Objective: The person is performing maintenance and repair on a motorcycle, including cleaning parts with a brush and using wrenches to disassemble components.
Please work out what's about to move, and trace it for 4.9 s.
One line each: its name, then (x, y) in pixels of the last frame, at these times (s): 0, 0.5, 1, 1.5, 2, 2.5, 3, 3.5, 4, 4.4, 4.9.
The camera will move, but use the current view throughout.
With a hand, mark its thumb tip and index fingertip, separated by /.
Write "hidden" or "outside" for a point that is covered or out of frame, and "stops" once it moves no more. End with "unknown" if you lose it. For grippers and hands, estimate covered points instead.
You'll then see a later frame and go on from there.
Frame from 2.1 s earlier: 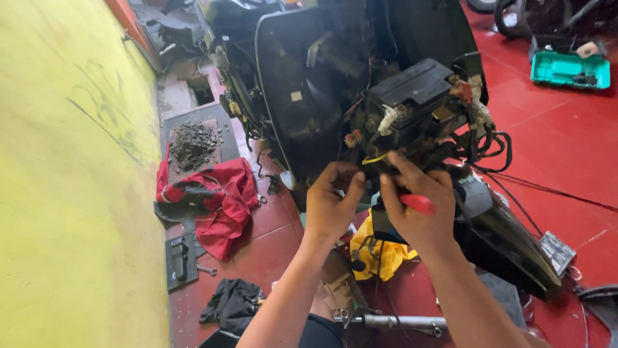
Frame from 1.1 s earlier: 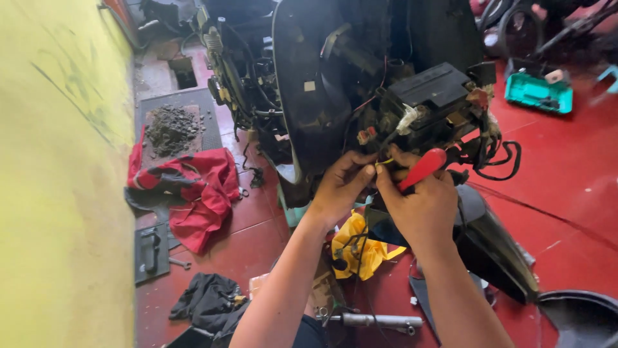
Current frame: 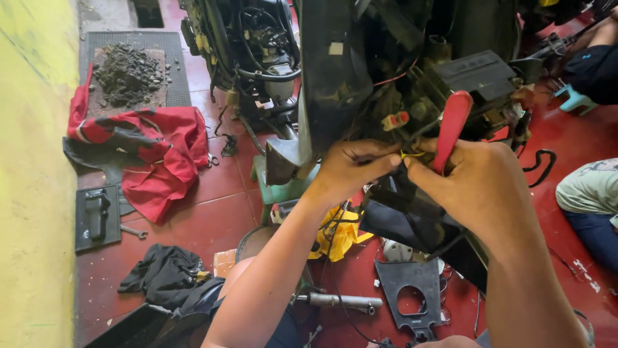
red-handled brush: (449, 135) (445, 134) (441, 136) (441, 136) (433, 136) (421, 133) (430, 209) (437, 167) stops
left hand: (394, 163)/(397, 153) (390, 163)/(392, 148) (396, 163)/(394, 156) (397, 163)/(393, 158) (391, 160)/(388, 160) (386, 157)/(385, 149) (385, 155)/(385, 146) (384, 156)/(382, 152) (386, 149)/(381, 145) (382, 153)/(382, 151) (378, 155)/(381, 156)
right hand: (416, 168)/(426, 154) (415, 162)/(422, 150) (415, 159)/(431, 168) (417, 158)/(432, 167) (408, 158)/(425, 158) (405, 160)/(427, 162) (403, 196)/(404, 177) (401, 158)/(390, 161) (401, 156)/(388, 157) (394, 146)/(387, 158) (389, 149)/(392, 167)

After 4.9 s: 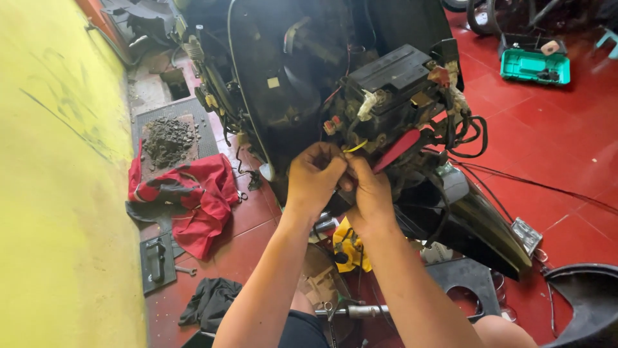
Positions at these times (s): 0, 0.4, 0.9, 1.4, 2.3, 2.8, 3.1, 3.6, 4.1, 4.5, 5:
right hand: (345, 152)/(352, 167) (348, 149)/(354, 160) (346, 149)/(352, 165) (355, 153)/(357, 170) (351, 150)/(358, 165) (348, 150)/(357, 161) (347, 151)/(358, 164) (350, 152)/(360, 165) (350, 152)/(354, 163) (350, 148)/(357, 159) (361, 163)/(354, 164)

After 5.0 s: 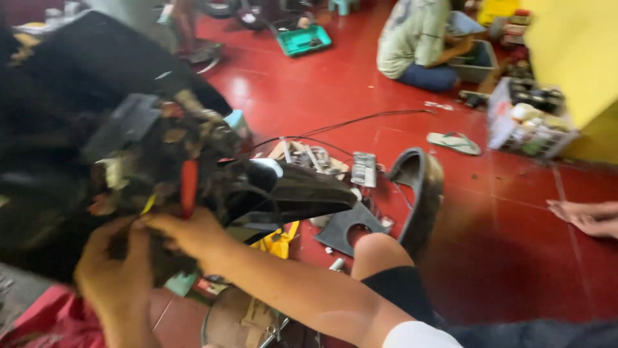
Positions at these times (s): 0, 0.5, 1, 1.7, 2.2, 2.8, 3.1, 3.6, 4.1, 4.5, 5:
red-handled brush: (188, 189) (184, 198) (208, 204) (232, 190) (239, 197) (239, 200) (235, 207) (229, 201) (211, 191) (213, 160) (221, 148)
left hand: (136, 232)/(128, 226) (132, 236)/(122, 237) (75, 208)/(55, 193) (109, 192)/(100, 174) (92, 202)/(86, 180) (92, 204)/(79, 174) (97, 207)/(65, 172) (115, 234)/(46, 220) (105, 233)/(115, 244) (61, 229)/(59, 241) (73, 158)/(73, 147)
right hand: (148, 222)/(144, 226) (136, 228)/(143, 237) (127, 198)/(137, 199) (161, 189)/(173, 194) (170, 188)/(175, 177) (173, 192)/(179, 184) (168, 197)/(175, 182) (171, 192)/(175, 179) (146, 196)/(158, 182) (143, 170)/(151, 160) (142, 176)/(160, 172)

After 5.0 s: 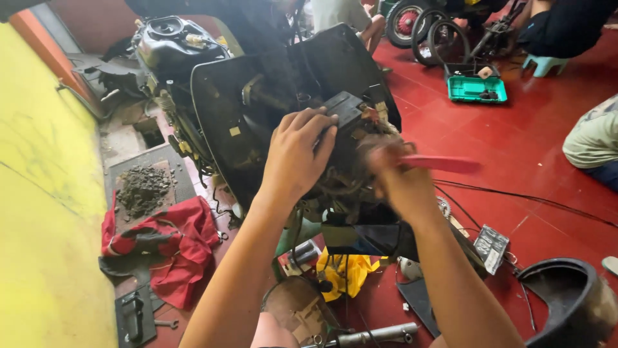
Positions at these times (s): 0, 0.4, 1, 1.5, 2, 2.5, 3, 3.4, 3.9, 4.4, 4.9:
red-handled brush: (425, 161) (455, 160) (432, 165) (402, 184) (405, 168) (400, 172) (396, 187) (423, 185) (427, 206) (516, 191) (471, 119)
left hand: (337, 129)/(336, 122) (336, 130)/(338, 126) (334, 135)/(336, 120) (333, 136)/(335, 122) (335, 134)/(338, 125) (335, 135)/(338, 127) (336, 134)/(338, 128) (337, 137)/(339, 129) (336, 137)/(337, 127) (339, 146)/(340, 125) (352, 140)/(350, 123)
right hand: (362, 157)/(367, 160) (388, 136)/(390, 133) (377, 140)/(376, 138) (352, 165)/(355, 148) (349, 171)/(352, 166) (346, 168)/(359, 162) (354, 168)/(369, 172) (363, 165)/(377, 166) (378, 201)/(383, 194) (481, 167)/(484, 164) (437, 123)/(429, 121)

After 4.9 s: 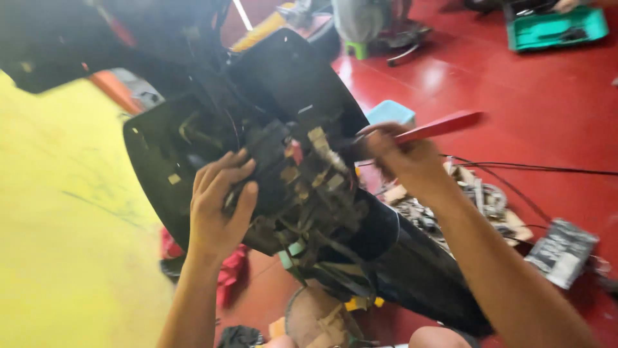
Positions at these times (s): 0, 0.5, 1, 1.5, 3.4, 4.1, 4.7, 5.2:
red-handled brush: (420, 132) (427, 117) (352, 176) (348, 182) (414, 261) (408, 278) (353, 347) (322, 340)
left hand: (254, 188)/(250, 168) (241, 202)/(240, 190) (254, 203)/(245, 196) (263, 220)/(245, 207) (284, 189)/(259, 173) (280, 199)/(256, 178) outside/(243, 336) outside
right hand: (374, 143)/(369, 138) (395, 111)/(371, 109) (344, 183)/(334, 174) (333, 185)/(321, 177) (384, 253)/(378, 241) (379, 282)/(381, 269) outside outside

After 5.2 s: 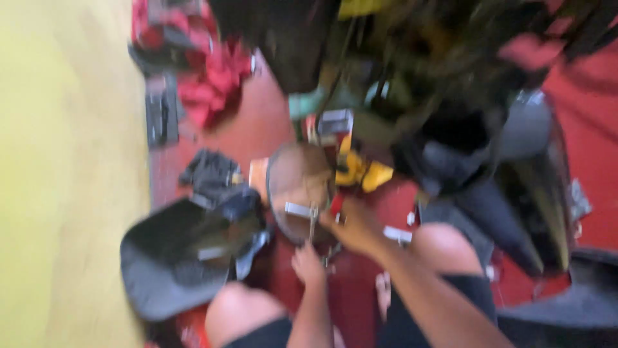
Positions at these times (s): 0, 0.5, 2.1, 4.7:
red-handled brush: (336, 207) (324, 212) hidden outside
Y-shaped socket wrench and ring spanner: (319, 244) (324, 256) (346, 216) outside
left hand: (323, 259)/(307, 240) (323, 261)/(315, 257) (331, 259)/(321, 254) outside
right hand: (325, 218)/(335, 220) (312, 225)/(313, 225) (386, 217)/(381, 192) outside

